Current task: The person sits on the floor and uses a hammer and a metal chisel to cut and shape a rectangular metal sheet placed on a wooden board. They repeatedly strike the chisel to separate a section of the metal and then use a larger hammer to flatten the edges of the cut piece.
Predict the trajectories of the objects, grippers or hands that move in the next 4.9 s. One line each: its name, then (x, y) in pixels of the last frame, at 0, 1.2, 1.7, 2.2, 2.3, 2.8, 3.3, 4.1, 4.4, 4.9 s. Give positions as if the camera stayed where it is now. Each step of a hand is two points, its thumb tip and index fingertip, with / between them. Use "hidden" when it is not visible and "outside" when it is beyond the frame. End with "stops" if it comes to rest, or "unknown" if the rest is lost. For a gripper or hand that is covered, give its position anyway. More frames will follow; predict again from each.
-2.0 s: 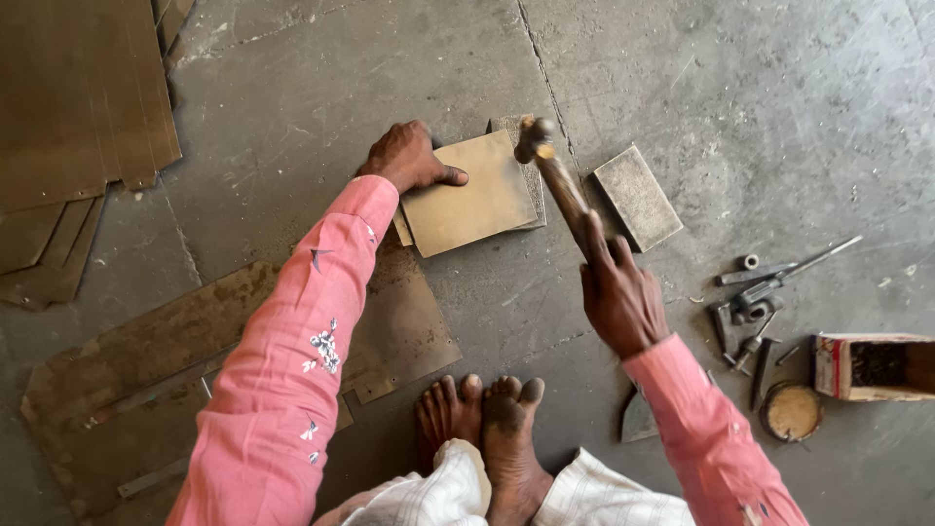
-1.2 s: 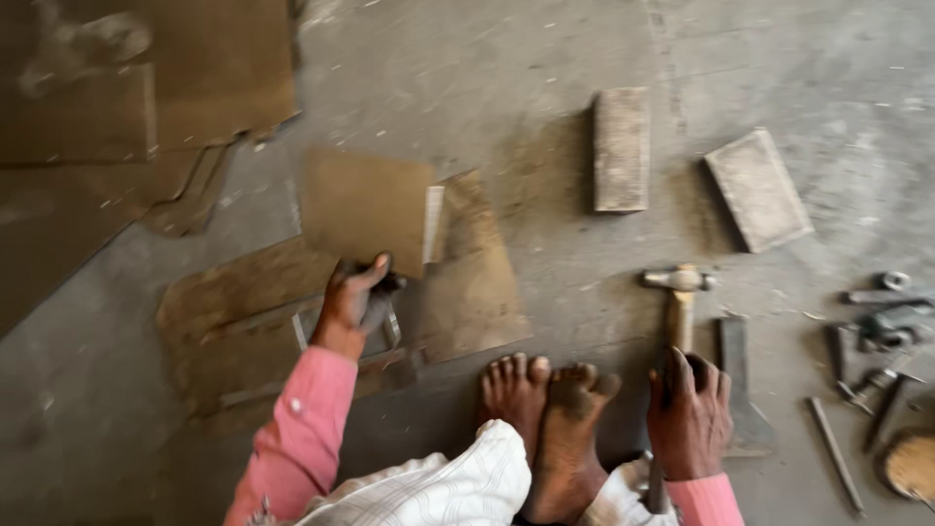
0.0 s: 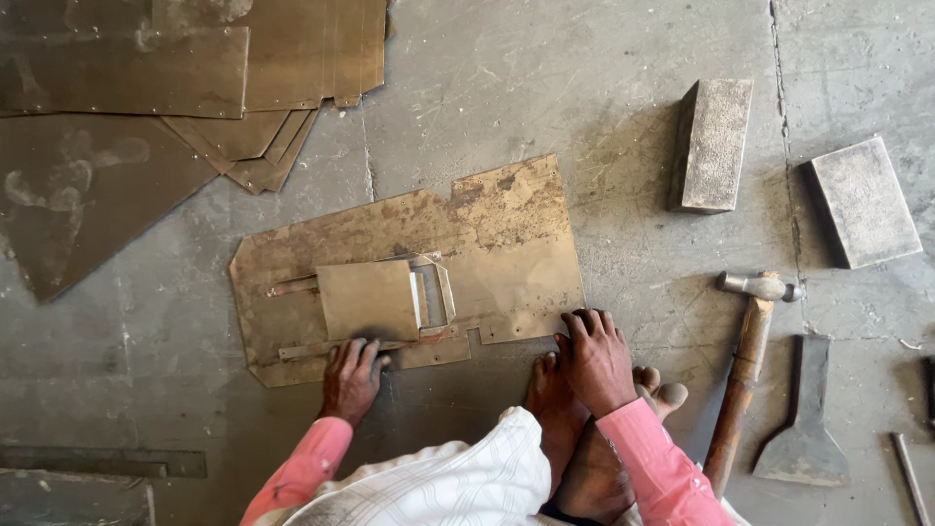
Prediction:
small square metal plate with tab: (368, 301) (430, 319) (454, 313) (482, 308) (484, 302) (462, 309) (458, 322) hidden hidden hidden
large metal sheet with rectangular cutout: (416, 263) (465, 267) (495, 290) (577, 300) (584, 298) (582, 303) (586, 300) (580, 300) (574, 301) (565, 299)
left hand: (385, 357)/(376, 341) (463, 353)/(459, 342) (410, 351)/(411, 343) (436, 304)/(457, 316) (462, 339)/(459, 308) (434, 319)/(458, 296) (416, 337)/(427, 311) (448, 386)/(459, 385) (441, 379)/(449, 367) (589, 381)/(593, 369)
right hand: (559, 339)/(566, 317) (540, 316)/(548, 315) (552, 250)/(546, 216) (635, 249)/(635, 247) (614, 261)/(624, 252) (610, 278)/(626, 260) (609, 279)/(623, 261) (607, 279)/(621, 264) (606, 280)/(619, 263) (614, 266)/(608, 258)

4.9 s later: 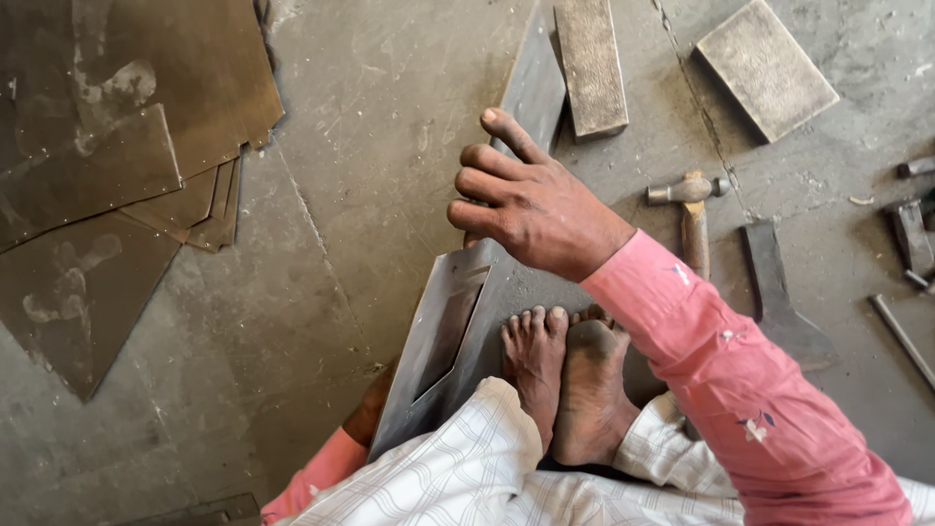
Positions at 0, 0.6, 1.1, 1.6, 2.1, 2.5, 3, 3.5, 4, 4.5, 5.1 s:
large metal sheet with rectangular cutout: (475, 263) (469, 256) (488, 260) (489, 256) (485, 260) (483, 268) (426, 206) (443, 222) stops
left hand: (553, 330)/(553, 317) (563, 331)/(563, 318) (556, 327)/(555, 315) (555, 326)/(555, 315) (559, 331)/(559, 316) (463, 322)/(465, 303) (412, 264)/(411, 242) (417, 274)/(421, 247) (401, 288)/(421, 285) (379, 357)/(397, 346) (509, 296)/(504, 281)
right hand: (482, 218)/(465, 214) (459, 203)/(455, 197) (484, 217)/(480, 205) (482, 229)/(481, 209) (490, 217)/(482, 212) (497, 224)/(486, 218) (428, 140)/(434, 132) (441, 152)/(438, 154) (451, 152)/(443, 151) stops

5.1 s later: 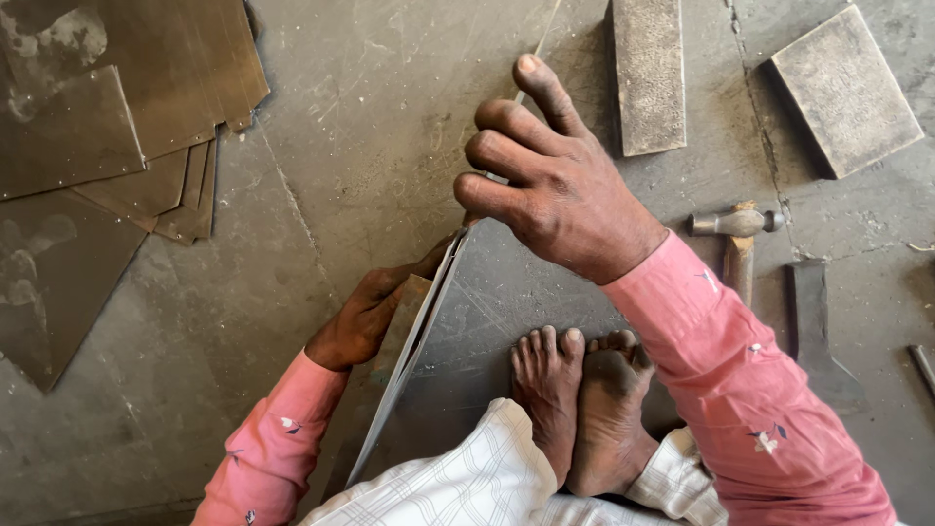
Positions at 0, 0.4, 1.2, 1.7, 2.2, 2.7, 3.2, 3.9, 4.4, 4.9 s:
small square metal plate with tab: (406, 319) (403, 326) (407, 323) (403, 324) (400, 326) (377, 329) (324, 302) (470, 97) (421, 72) (418, 81)
large metal sheet with rectangular cutout: (457, 245) (459, 247) (463, 251) (456, 252) (453, 254) (437, 247) (414, 230) (343, 180) stops
ball-peen hammer: (738, 278) (738, 278) (738, 278) (738, 278) (738, 278) (738, 278) (738, 278) (789, 314) (779, 149) (719, 53)
left hand: (524, 327)/(519, 307) (569, 359)/(569, 348) (569, 356)/(569, 344) (577, 354)/(572, 343) (585, 354)/(576, 341) (584, 346)/(570, 334) (590, 341)/(572, 329) (567, 153)/(581, 105) (569, 102)/(586, 45) (577, 104)/(590, 48)
right hand: (483, 193)/(483, 194) (476, 205)/(478, 193) (478, 207)/(479, 193) (485, 198)/(483, 195) (483, 199)/(480, 197) (466, 196)/(467, 194) (418, 194)/(400, 165) (759, 361)/(824, 307) (754, 232)/(823, 138) (720, 133)/(749, 19)

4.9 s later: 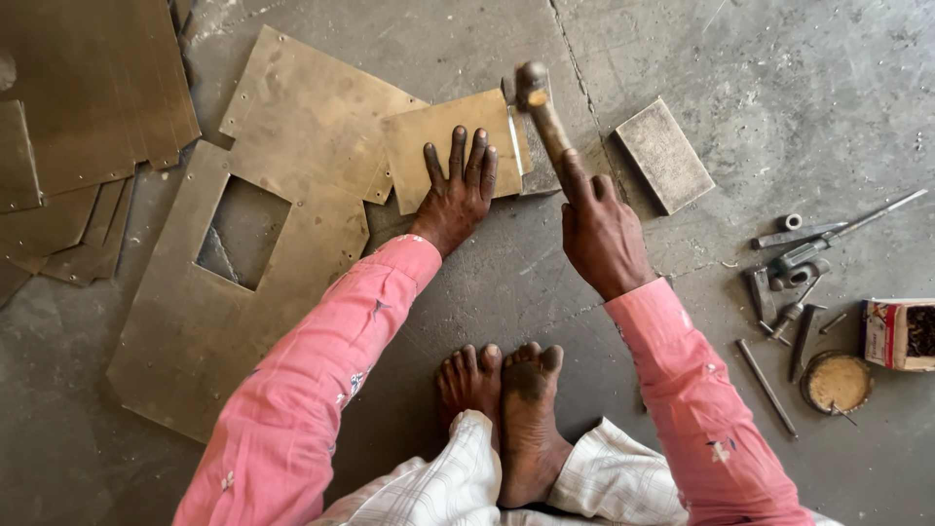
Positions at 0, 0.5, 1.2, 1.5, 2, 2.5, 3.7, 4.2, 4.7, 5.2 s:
small square metal plate with tab: (453, 149) (447, 151) (398, 313) (282, 491) (331, 424) stops
large metal sheet with rectangular cutout: (263, 231) (263, 231) (263, 231) (263, 231) (281, 251) (285, 92) (424, 105) stops
ball-peen hammer: (562, 161) (566, 182) (653, 243) (703, 236) stops
wide flat metal chisel: (647, 340) (647, 340) (647, 340) (647, 340) hidden hidden hidden hidden hidden (601, 222)
long narrow steel block: (536, 153) (536, 153) (536, 153) (536, 153) (530, 41) outside stops
left hand: (479, 183)/(487, 148) (478, 180)/(487, 145) (450, 303)/(435, 267) (490, 363)/(469, 351) (219, 250)/(161, 221) (287, 150)/(275, 112) (511, 280)/(513, 253) (598, 288)/(626, 283) (610, 273)/(634, 251) (563, 250)/(545, 213)
right hand: (571, 203)/(580, 144) (576, 236)/(587, 185) (636, 272)/(665, 231) (546, 232)/(583, 186) (504, 94)/(560, 27) (623, 270)/(648, 243) outside outside outside outside

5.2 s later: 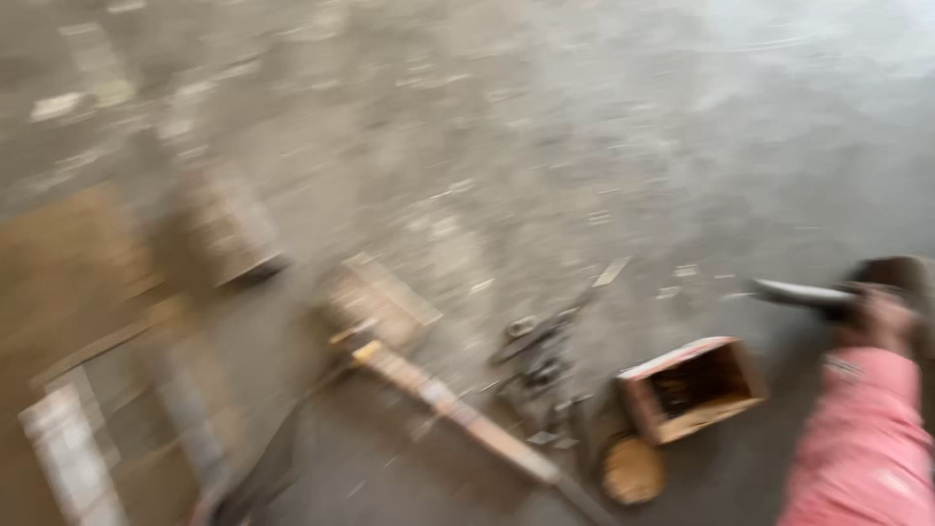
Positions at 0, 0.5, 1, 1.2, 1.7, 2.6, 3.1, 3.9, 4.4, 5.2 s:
large metal sheet with rectangular cutout: (102, 365) (102, 365) (38, 518) outside outside stops
wide flat metal chisel: (270, 460) outside outside outside outside outside outside outside outside outside
large wooden mallet: (877, 289) (444, 377) (250, 445) (245, 418) (143, 450) (209, 354) (141, 494) (310, 466) (225, 499) (148, 418)
left hand: (290, 475)/(267, 437) (88, 497)/(45, 486) (123, 512)/(51, 510) (128, 525)/(80, 525) (102, 493)/(75, 460) (103, 521)/(85, 489) outside outside outside (96, 513)/(68, 489)
right hand: (834, 272)/(897, 268) (472, 484)/(470, 455) outside/(331, 500) outside/(336, 494) outside (238, 511)/(248, 480) outside outside outside outside/(266, 508)

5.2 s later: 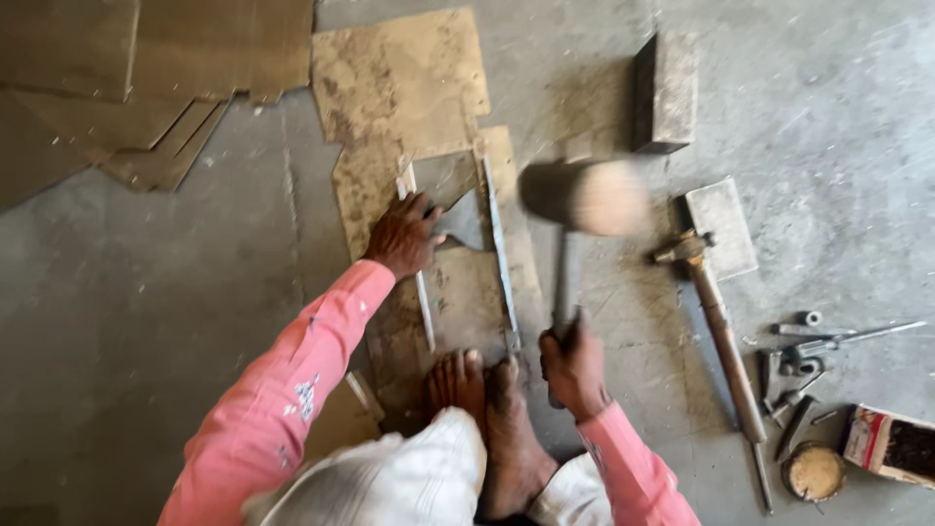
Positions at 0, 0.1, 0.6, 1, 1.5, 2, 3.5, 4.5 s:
wide flat metal chisel: (454, 222) (453, 225) (458, 211) (453, 226) (469, 285) (471, 287) (466, 233) (464, 205)
large wooden mallet: (581, 203) (663, 199) (508, 175) (598, 192) (535, 308) (743, 330) (620, 228) (544, 184)
left hand: (444, 237)/(438, 207) (444, 240)/(439, 209) (446, 221)/(440, 192) (441, 244)/(434, 217) (459, 309)/(448, 283) (462, 304)/(450, 276) (447, 245)/(440, 222) (450, 227)/(442, 203)
right hand: (546, 336)/(560, 321) (559, 333)/(574, 320) (529, 289)/(543, 282) (553, 326)/(570, 309) (564, 406)/(577, 388) (605, 419)/(614, 407) (566, 363)/(583, 346) (547, 314)/(563, 290)

